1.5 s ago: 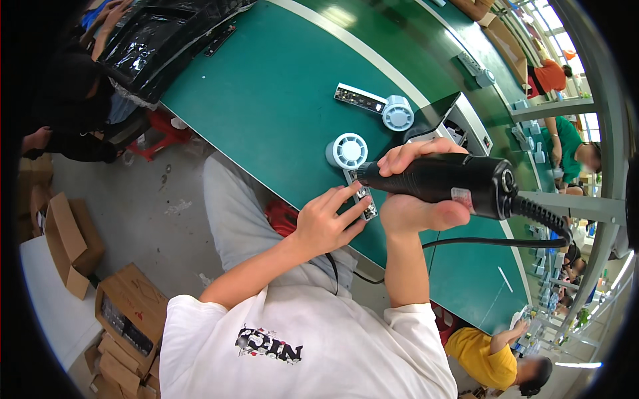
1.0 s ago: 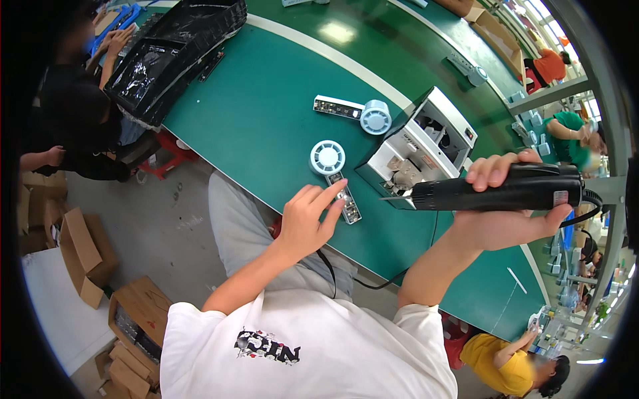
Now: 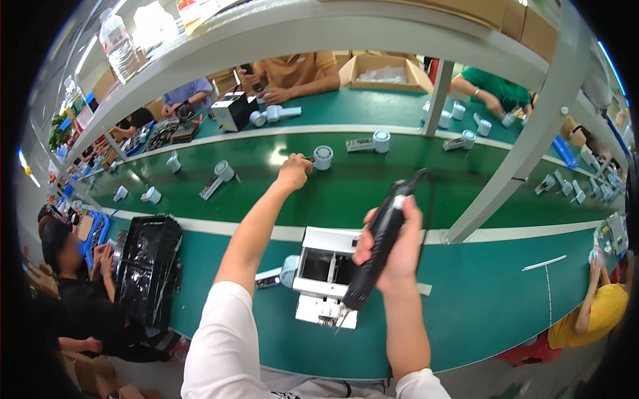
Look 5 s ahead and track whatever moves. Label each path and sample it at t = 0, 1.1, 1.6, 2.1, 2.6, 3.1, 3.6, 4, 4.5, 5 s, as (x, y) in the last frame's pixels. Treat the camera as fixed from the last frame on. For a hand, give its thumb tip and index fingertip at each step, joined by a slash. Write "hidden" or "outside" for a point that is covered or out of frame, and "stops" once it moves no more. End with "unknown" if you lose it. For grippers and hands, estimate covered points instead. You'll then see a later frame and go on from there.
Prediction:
black electric screwdriver: (377, 246) (360, 251) (368, 241) (370, 244) (366, 283) (339, 302) (289, 329) (276, 330) (271, 339) (340, 295)
light blue handheld fan: (318, 159) (323, 183) stops
light blue handheld fan: (220, 177) (223, 250) (270, 337) (276, 338) (279, 334) stops
left hand: (302, 173)/(307, 173) (230, 259)/(208, 227) (298, 348)/(278, 344) (304, 369)/(289, 347) (317, 363)/(296, 343) (325, 358)/(302, 342) (326, 359)/(304, 342) (326, 358)/(304, 342) (323, 359)/(302, 342) (325, 354)/(308, 336)
right hand: (417, 199)/(373, 221) (391, 198)/(356, 223) (389, 193)/(359, 212) (391, 195)/(360, 213) (413, 254)/(352, 247) (366, 304)/(330, 274) (314, 343)/(278, 297) (284, 346)/(269, 300) (271, 366)/(269, 309) (361, 297)/(337, 259)

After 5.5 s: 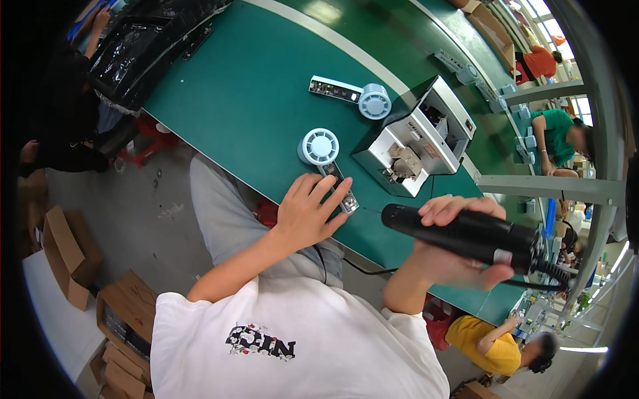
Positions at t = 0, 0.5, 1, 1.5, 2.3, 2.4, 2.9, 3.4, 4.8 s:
black electric screwdriver: (461, 232) (434, 233) (423, 245) (498, 191) (451, 224) (449, 224) (443, 222) stops
right hand: (510, 288)/(474, 199) (482, 285)/(445, 200) (443, 310)/(423, 217) (556, 238)/(516, 157) (504, 273)/(467, 194) (501, 268)/(463, 192) (487, 267)/(449, 192) (484, 273)/(447, 195) (480, 282)/(446, 201)

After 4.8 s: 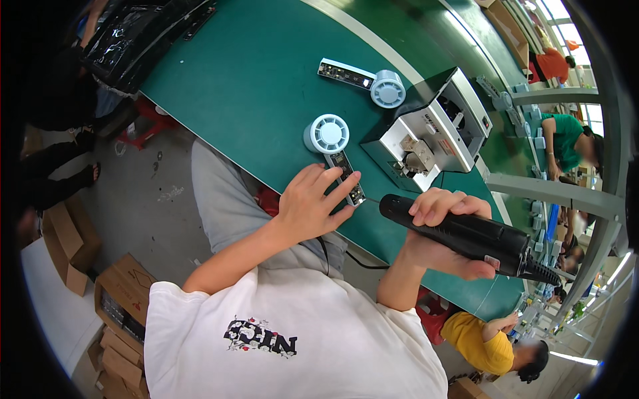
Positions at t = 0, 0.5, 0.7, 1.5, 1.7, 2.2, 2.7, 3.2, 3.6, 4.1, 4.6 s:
black electric screwdriver: (456, 231) (486, 217) (521, 182) (514, 179) (504, 170) (445, 164) (427, 153) (418, 168) (499, 168) (475, 142) (466, 137)
light blue handheld fan: (333, 149) (336, 152) (337, 152) (327, 151) (326, 152) (325, 150) (325, 152) (327, 155) (337, 156) outside (432, 12)
left hand: (349, 203)/(360, 177) (349, 202)/(360, 178) (348, 202)/(357, 180) (349, 203)/(356, 183) (349, 203)/(356, 182) (350, 204)/(356, 183) (349, 205)/(355, 183) (351, 206)/(355, 183) (357, 187)/(352, 159) (365, 12)/(374, 9) (393, 11)/(398, 14)
right hand: (489, 292)/(462, 205) (532, 278)/(506, 184) (572, 231)/(532, 151) (572, 217)/(526, 146) (567, 198)/(513, 142) (529, 215)/(452, 114) (501, 186)/(426, 108) (472, 222)/(412, 126) (562, 176)/(519, 132) (509, 115)/(468, 115) (492, 108)/(450, 112)

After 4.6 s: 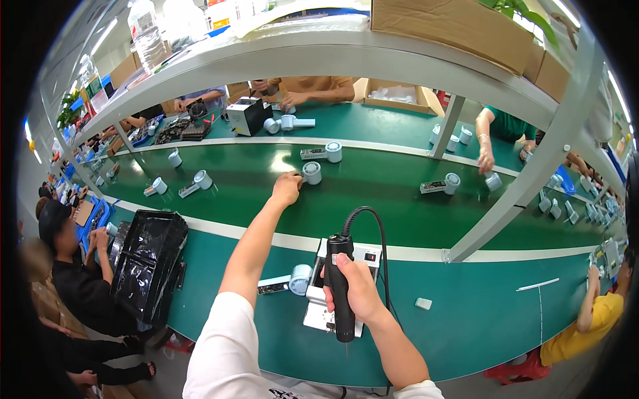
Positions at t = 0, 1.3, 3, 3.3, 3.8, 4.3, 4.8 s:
black electric screwdriver: (341, 287) (350, 287) (303, 313) (298, 321) stops
light blue handheld fan: (308, 175) (213, 241) stops
light blue handheld fan: (290, 282) (274, 288) (284, 284) (279, 283) stops
left hand: (294, 190)/(299, 188) (283, 299)/(277, 289) (291, 297)/(283, 287) (288, 297)/(280, 287) stops
right hand: (343, 251)/(323, 277) (360, 248)/(336, 269) (308, 277)/(290, 297) (292, 284)/(282, 306) (289, 285)/(281, 305) (289, 283)/(282, 310) (284, 285)/(282, 297)

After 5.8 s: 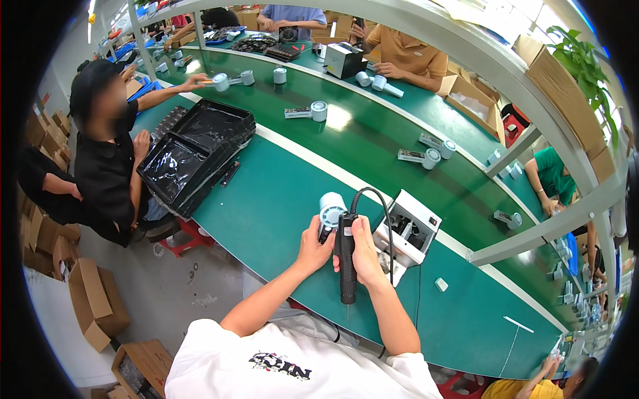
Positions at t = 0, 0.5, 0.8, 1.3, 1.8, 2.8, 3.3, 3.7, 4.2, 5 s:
black electric screwdriver: (347, 257) (348, 258) (346, 259) (346, 258) (348, 256) (371, 243) (372, 242) (369, 243) (369, 242) (367, 237)
left hand: (334, 231)/(329, 221) (333, 228)/(323, 220) (333, 227)/(325, 219) (330, 230)/(325, 218) (331, 231)/(329, 219) (335, 238)/(329, 222) (333, 237)/(326, 221) (332, 237)/(325, 221) (332, 237)/(323, 222) (328, 231)/(315, 216)
right hand: (359, 218)/(345, 226) (359, 219)/(344, 230) (357, 220)/(341, 232) (360, 218)/(333, 241) (364, 217)/(336, 238) (402, 220)/(376, 220) (379, 218)/(374, 217) (378, 217)/(371, 219) (385, 214)/(376, 215) (384, 211)/(373, 211)

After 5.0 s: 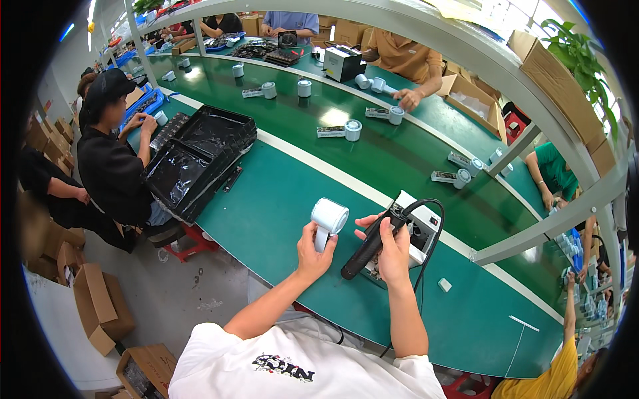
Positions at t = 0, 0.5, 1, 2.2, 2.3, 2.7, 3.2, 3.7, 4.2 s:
black electric screwdriver: (372, 242) (372, 241) (370, 243) (365, 241) (364, 241) (362, 241) (366, 252) stops
light blue handheld fan: (327, 221) (330, 225) (342, 220) (347, 221) (347, 220) (340, 201) (352, 205) (351, 204) (348, 200)
left hand: (334, 236)/(321, 222) (336, 240)/(321, 225) (341, 237)/(326, 219) (342, 238)/(328, 218) (343, 237)/(329, 217) (339, 223)/(327, 202) (346, 229)/(340, 207) (346, 227)/(340, 205) (342, 223)/(336, 199)
right hand: (388, 217)/(378, 217) (384, 218)/(376, 216) (390, 215)/(380, 213) (389, 212)/(377, 210) (388, 213)/(376, 209) (372, 216)/(373, 209) (399, 221)/(380, 216) (397, 224)/(380, 217) (387, 222)/(374, 215)

